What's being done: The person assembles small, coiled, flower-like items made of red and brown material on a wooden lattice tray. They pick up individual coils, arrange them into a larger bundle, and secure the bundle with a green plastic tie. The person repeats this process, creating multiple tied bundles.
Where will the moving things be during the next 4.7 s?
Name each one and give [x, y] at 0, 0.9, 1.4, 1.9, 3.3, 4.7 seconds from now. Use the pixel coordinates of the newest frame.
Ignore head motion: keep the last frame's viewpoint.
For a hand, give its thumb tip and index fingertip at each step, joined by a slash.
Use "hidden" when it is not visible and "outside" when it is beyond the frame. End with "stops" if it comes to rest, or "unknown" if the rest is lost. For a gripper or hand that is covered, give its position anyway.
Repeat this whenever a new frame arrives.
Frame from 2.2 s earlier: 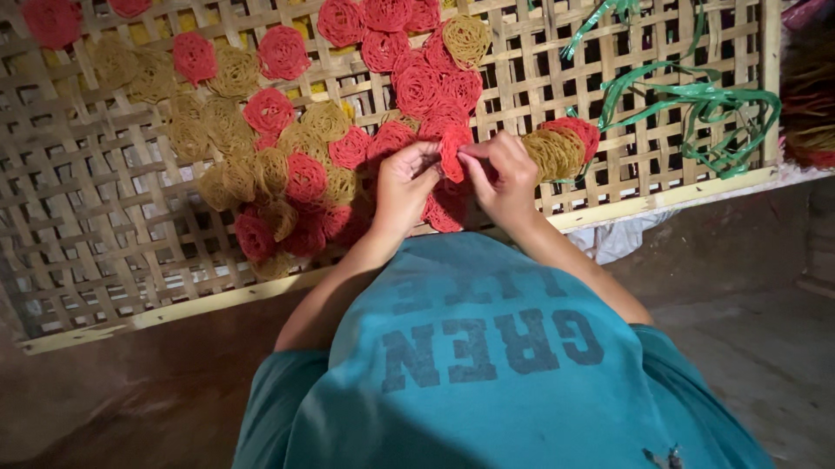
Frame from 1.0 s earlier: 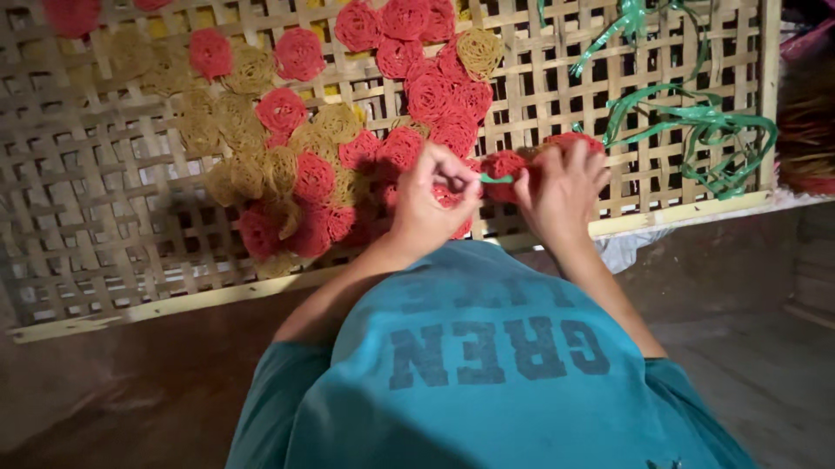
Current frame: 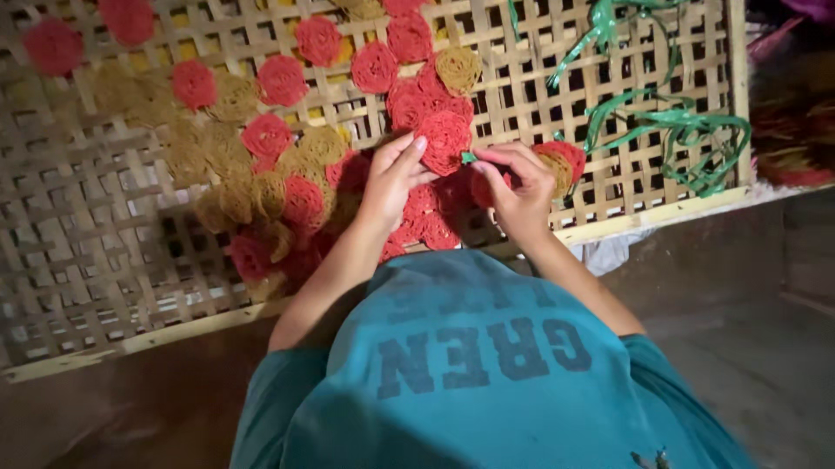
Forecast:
red coil: [442, 141] [455, 152] [453, 153] [463, 175] hidden hidden
red coil: [374, 66] [374, 66] [374, 66] [374, 66] [431, 154] [455, 158]
left hand: [419, 140]/[435, 134] [446, 163]/[448, 144] [445, 163]/[448, 146] [444, 173]/[449, 162] [417, 158]/[431, 119] [431, 178]/[445, 150]
right hand: [479, 163]/[481, 151] [465, 165]/[471, 160] [469, 169]/[464, 154] [475, 180]/[474, 165] [455, 162]/[461, 161] [458, 164]/[468, 166]

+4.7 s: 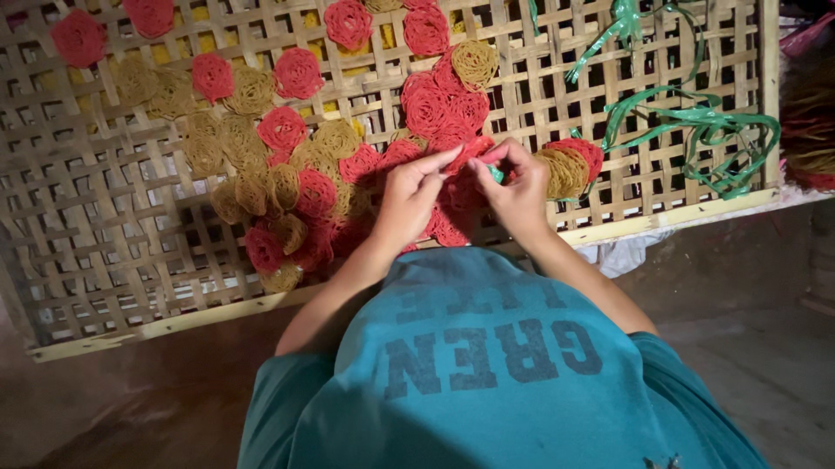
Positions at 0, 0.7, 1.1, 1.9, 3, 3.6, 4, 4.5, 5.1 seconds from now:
bundle of red and brown coils on green tie: [555, 169] [513, 181] [515, 182] [544, 170] [542, 173] [492, 177] [520, 178] [539, 173] [540, 169]
red coil: [468, 155] [469, 188] [470, 193] hidden hidden hidden hidden hidden hidden
brown coil: [250, 89] [250, 89] [308, 111] [428, 158] [451, 166] [451, 182] [466, 190] hidden hidden
brown coil: hidden hidden hidden [294, 108] [294, 108] [294, 108] [297, 101] [362, 112] [444, 146]
left hand: [444, 174]/[459, 146] [453, 169]/[453, 159] [295, 90]/[273, 58] [409, 154]/[432, 133] [437, 180]/[448, 159] [435, 176]/[444, 166] [306, 108]/[271, 87] [359, 126]/[339, 115] [437, 164]/[427, 144]
right hand: [471, 161]/[482, 163] [508, 191]/[493, 169] [497, 170]/[494, 171] [452, 169]/[461, 169] [457, 168]/[474, 153] [495, 192]/[484, 165] [472, 174]/[463, 167] [456, 172]/[460, 166] [452, 164]/[458, 159]

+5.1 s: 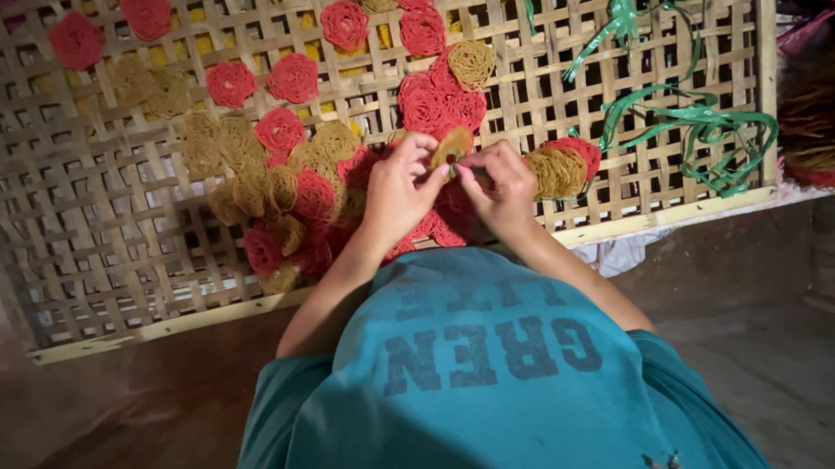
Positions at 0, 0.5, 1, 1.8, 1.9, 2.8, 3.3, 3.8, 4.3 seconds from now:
bundle of red and brown coils on green tie: [551, 171] [557, 170] [557, 174] [516, 182] [515, 180] [556, 169] [557, 173] [552, 168] [473, 189]
brown coil: [451, 149] [467, 157] [456, 169] [480, 179] [481, 179] hidden hidden hidden hidden
brown coil: [237, 138] [237, 138] [237, 138] [237, 138] [257, 138] [437, 137] [454, 145] [463, 154] [464, 173]
left hand: [446, 167]/[435, 147] [447, 170]/[448, 143] [450, 176]/[457, 162] [323, 131]/[318, 111] [213, 124]/[183, 101] [414, 145]/[425, 126] [441, 159]/[440, 136] [441, 167]/[451, 158] [431, 173]/[440, 166]
right hand: [461, 167]/[468, 162] [467, 172]/[468, 160] [467, 175]/[469, 158] [496, 167]/[494, 164] [497, 166]/[497, 165] [469, 169]/[472, 167] [468, 165]/[473, 163] [468, 166]/[486, 146] [492, 190]/[485, 164]

